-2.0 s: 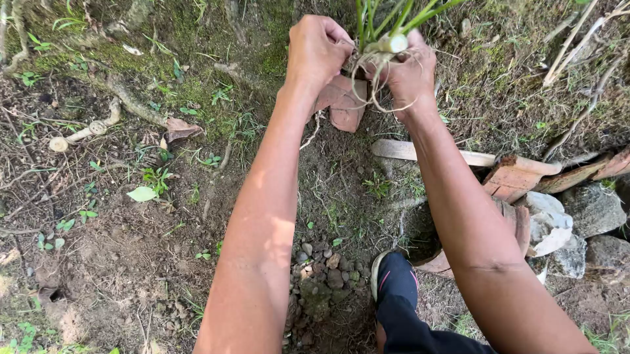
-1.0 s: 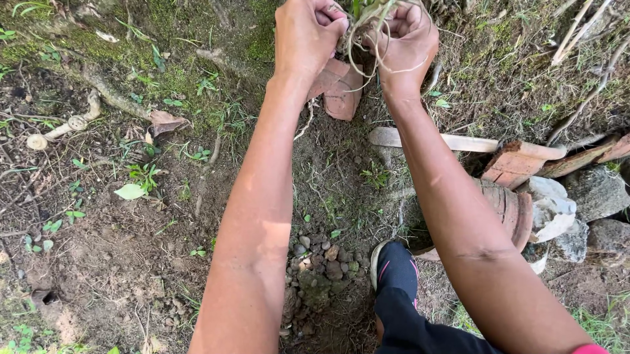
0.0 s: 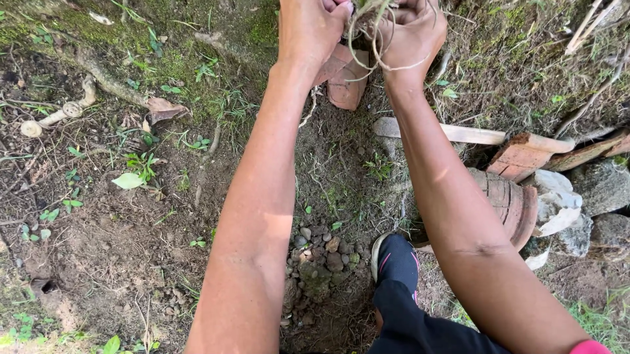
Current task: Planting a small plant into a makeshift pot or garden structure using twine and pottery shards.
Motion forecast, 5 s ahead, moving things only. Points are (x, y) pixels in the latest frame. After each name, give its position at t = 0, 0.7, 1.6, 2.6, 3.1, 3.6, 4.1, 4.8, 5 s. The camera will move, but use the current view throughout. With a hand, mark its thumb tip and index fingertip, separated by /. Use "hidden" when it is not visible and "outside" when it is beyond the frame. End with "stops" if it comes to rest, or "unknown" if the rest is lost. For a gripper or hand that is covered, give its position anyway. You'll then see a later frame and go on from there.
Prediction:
leafy plant cutting with long roots: (366, 12) (357, 15) (344, 15) (342, 18) (358, 26) (350, 21) (305, 13) (357, 40) (338, 35)
left hand: (346, 4)/(339, 10) (337, 12)/(342, 12) (328, 7)/(329, 8) (332, 13)/(340, 11) (336, 16)/(341, 15) (330, 15)/(331, 8) (319, 21)/(313, 16) (349, 13)/(338, 7) (336, 16)/(338, 9)
right hand: (369, 9)/outside (362, 6)/(389, 1) (368, 17)/(377, 7) (367, 20)/outside (369, 23)/(382, 4) (368, 24)/outside (359, 21)/(371, 13) (363, 18)/(381, 12) (376, 22)/(378, 18)

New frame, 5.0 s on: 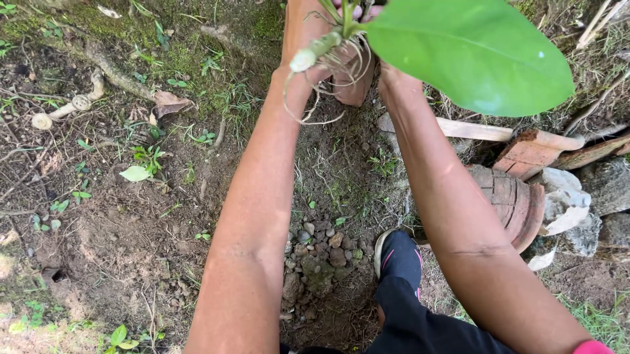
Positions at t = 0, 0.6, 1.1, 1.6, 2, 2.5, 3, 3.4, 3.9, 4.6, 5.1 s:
leafy plant cutting with long roots: (345, 31) (372, 59) (353, 49) (364, 54) (365, 63) (354, 69) (370, 69) (349, 24) (350, 22) (356, 22) (356, 20)
left hand: (342, 13)/(346, 5) (356, 11)/(344, 14) (353, 13)/(340, 18) (353, 11)/(340, 11) (351, 8)/(344, 26) unknown
right hand: (384, 20)/(386, 15) (366, 22)/(375, 14) (365, 11)/(372, 8) (363, 7)/(373, 21) (375, 8)/(378, 17) (367, 25)/(374, 30) (364, 8)/(384, 17) (362, 5)/(386, 13) (363, 2)/(378, 10) (358, 20)/(367, 21) (362, 15)/(379, 33)

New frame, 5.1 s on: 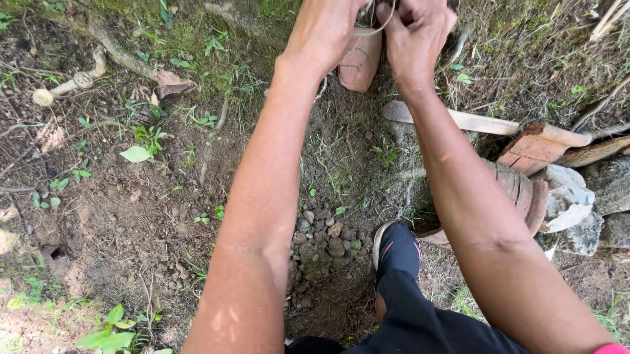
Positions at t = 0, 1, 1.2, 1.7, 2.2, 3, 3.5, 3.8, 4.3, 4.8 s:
leafy plant cutting with long roots: (374, 12) outside outside outside outside outside outside outside outside outside
right hand: (381, 6)/(398, 26) (380, 3)/outside (382, 4)/(393, 1) (377, 21)/(386, 20) (390, 32)/(394, 43) (355, 7)/(362, 13) (346, 7)/outside outside outside outside

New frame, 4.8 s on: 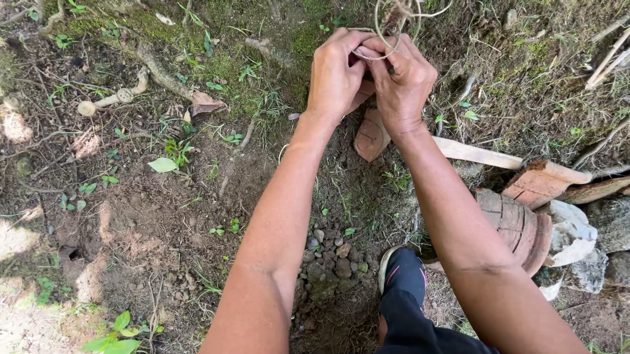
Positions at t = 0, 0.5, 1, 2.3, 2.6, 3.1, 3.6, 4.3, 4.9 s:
leafy plant cutting with long roots: (396, 18) (389, 26) (388, 29) (380, 41) (386, 36) (387, 28) (400, 23) (404, 21) (404, 17)
grooved terracotta shard: (372, 136) (372, 136) (371, 140) (418, 59) (376, 74) (378, 74) (390, 67) stops
right hand: (361, 49)/(364, 43) (403, 79)/(406, 79) (373, 146)/(388, 123) (403, 75)/(426, 45) (370, 87)/(383, 57) (357, 88)/(387, 49) (371, 77)/(398, 50) (398, 57)/(418, 40) (381, 66)/(400, 50)

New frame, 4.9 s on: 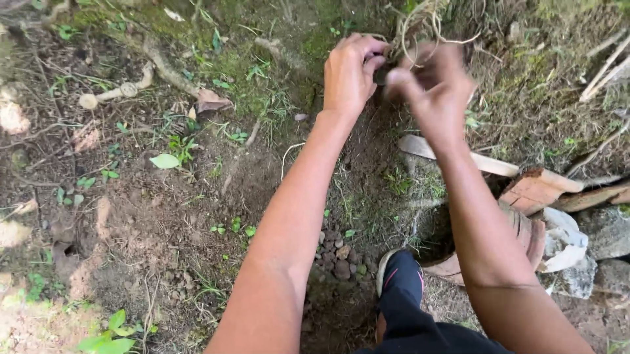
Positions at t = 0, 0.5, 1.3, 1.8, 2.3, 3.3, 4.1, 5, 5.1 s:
leafy plant cutting with long roots: (421, 20) (415, 14) (420, 12) (426, 19) (435, 26) (425, 18) (418, 23) (423, 16) (419, 20)
grooved terracotta shard: (411, 67) (393, 76) (392, 81) (387, 86) (389, 85) (393, 91) (393, 91) (389, 94) (387, 95)
left hand: (377, 56)/(383, 42) (374, 57)/(382, 44) (374, 57)/(385, 44) (376, 57)/(386, 46) (375, 40)/(375, 10) (400, 51)/(398, 26) (405, 46)/(395, 41) stops
right hand: (399, 67)/(419, 51) (374, 85)/(407, 53) (383, 74)/(414, 46) (386, 49)/(395, 39) (391, 49)/(402, 39) (390, 50)/(398, 40) (416, 37)/(418, 38) (399, 78)/(402, 72) (399, 78)/(400, 67)

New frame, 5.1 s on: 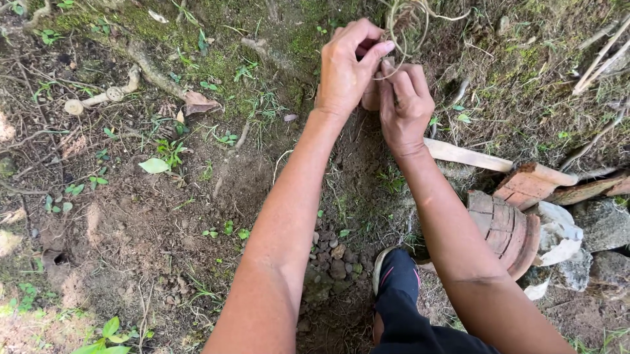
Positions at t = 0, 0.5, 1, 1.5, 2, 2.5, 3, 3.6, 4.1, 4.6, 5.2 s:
leafy plant cutting with long roots: (404, 18) (398, 22) (398, 26) (398, 26) (404, 13) (408, 21) (410, 24) (405, 28) (405, 32) (400, 36) (399, 12)
angular terracotta shard: (327, 100) (327, 100) (347, 101) (325, 94) (308, 89) stops
left hand: (389, 45)/(377, 38) (374, 51)/(367, 37) (343, 121)/(327, 70) (371, 59)/(364, 29) (380, 44)/(377, 32) (380, 44)/(375, 35) (381, 46)/(376, 36) (364, 54)/(379, 36) (368, 55)/(382, 36) (355, 59)/(376, 24) (358, 52)/(369, 31)
right hand: (385, 76)/(387, 65) (382, 72)/(384, 64) (382, 71)/(384, 62) (383, 70)/(386, 60) (384, 76)/(385, 62) (383, 77)/(383, 65) (378, 70)/(376, 63) (384, 62)/(377, 65) (379, 52)/(393, 37) (386, 53)/(392, 30) (381, 49)/(380, 48)

